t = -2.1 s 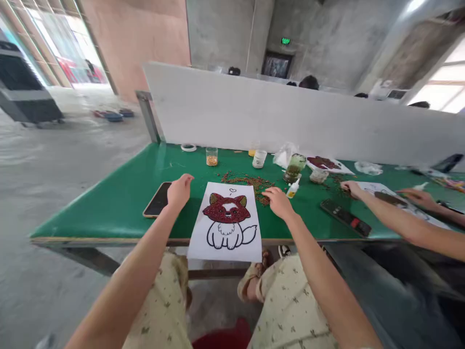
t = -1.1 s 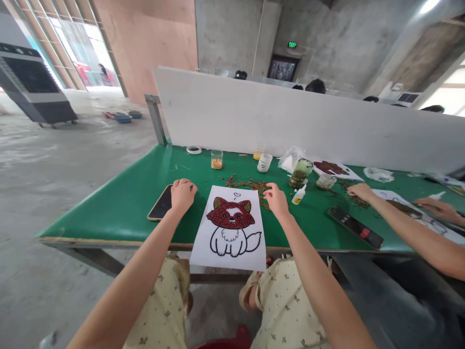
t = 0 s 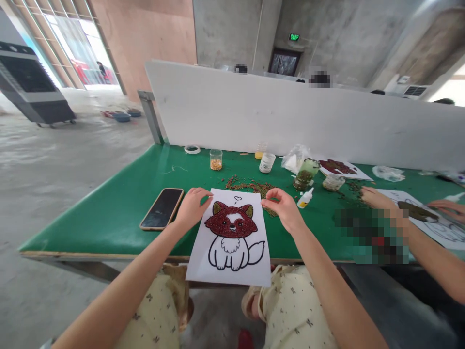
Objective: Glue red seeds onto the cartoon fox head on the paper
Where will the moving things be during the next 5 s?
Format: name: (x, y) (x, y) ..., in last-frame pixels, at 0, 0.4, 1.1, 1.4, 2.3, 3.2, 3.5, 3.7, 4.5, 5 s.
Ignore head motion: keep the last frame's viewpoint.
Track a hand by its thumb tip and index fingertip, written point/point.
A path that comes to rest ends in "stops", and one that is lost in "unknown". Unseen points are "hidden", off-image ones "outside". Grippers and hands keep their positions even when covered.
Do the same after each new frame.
left hand: (212, 198)/(213, 198) (250, 230)/(261, 222) (251, 232)/(260, 227) (255, 241)/(264, 238) (254, 240)/(261, 240) (257, 244)/(263, 241) (255, 242)/(261, 246) (256, 242)/(261, 247) (248, 228)/(247, 224) (247, 220)/(246, 218)
right hand: (262, 200)/(268, 197) (255, 219)/(255, 215) (249, 230)/(246, 242) (250, 237)/(250, 262) (249, 238)/(245, 259) (254, 239)/(246, 262) (248, 243)/(244, 261) (246, 245)/(243, 263) (248, 223)/(239, 232) (248, 215)/(243, 224)

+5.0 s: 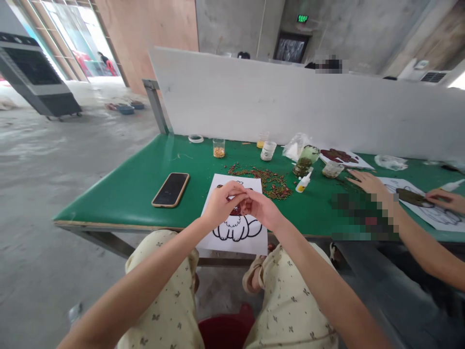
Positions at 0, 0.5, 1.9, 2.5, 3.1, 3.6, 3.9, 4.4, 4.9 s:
right hand: (246, 190)/(242, 198) (247, 190)/(242, 197) (247, 195)/(238, 194) (247, 195)/(240, 197) (246, 196)/(244, 200) (247, 197)/(245, 199) stops

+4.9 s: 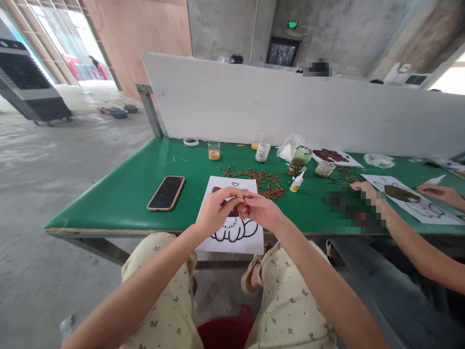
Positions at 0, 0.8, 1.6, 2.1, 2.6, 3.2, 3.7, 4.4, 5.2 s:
left hand: (240, 198)/(242, 200) (242, 200)/(242, 200) (240, 197)/(241, 200) (223, 183)/(218, 184) (195, 186)/(197, 179) (198, 186)/(202, 179) (201, 184)/(204, 169) (199, 186)/(202, 177) (196, 189)/(202, 186)
right hand: (244, 201)/(241, 202) (244, 200)/(242, 200) (243, 200)/(241, 201) (252, 181)/(252, 183) unknown

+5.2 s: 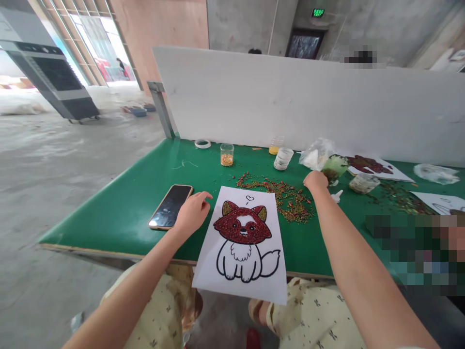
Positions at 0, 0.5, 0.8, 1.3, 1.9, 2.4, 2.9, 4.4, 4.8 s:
small red seed: hidden hidden (261, 192) (253, 213) (251, 213) stops

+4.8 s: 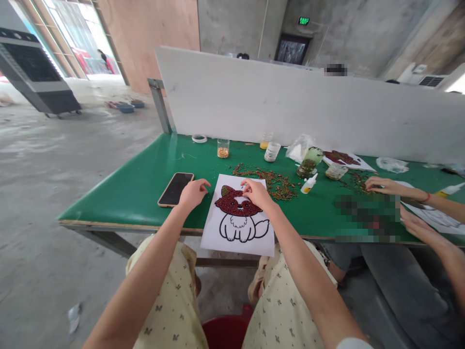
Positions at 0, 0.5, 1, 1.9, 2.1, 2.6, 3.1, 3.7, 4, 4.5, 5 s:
left hand: (205, 191)/(209, 188) (205, 191)/(209, 188) (204, 186)/(208, 183) (210, 189)/(212, 192) (211, 193)/(210, 196) (210, 194)/(209, 197) stops
right hand: (245, 195)/(240, 187) (245, 193)/(242, 186) (278, 178)/(274, 175) (279, 171)/(274, 169) (279, 173)/(273, 170) (275, 177)/(266, 175) (275, 176)/(271, 175) stops

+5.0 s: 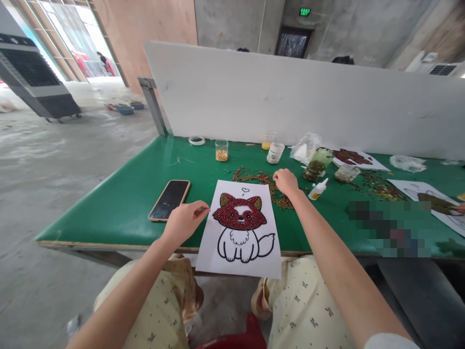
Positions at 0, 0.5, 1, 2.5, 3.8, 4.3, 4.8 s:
small red seed: hidden (270, 178) (255, 182) (248, 203) (247, 204) stops
right hand: (276, 178)/(274, 181) (271, 179)/(271, 180) (258, 183)/(256, 185) (250, 202)/(251, 205) (249, 204)/(249, 206) (248, 202)/(249, 203) (245, 203)/(247, 204)

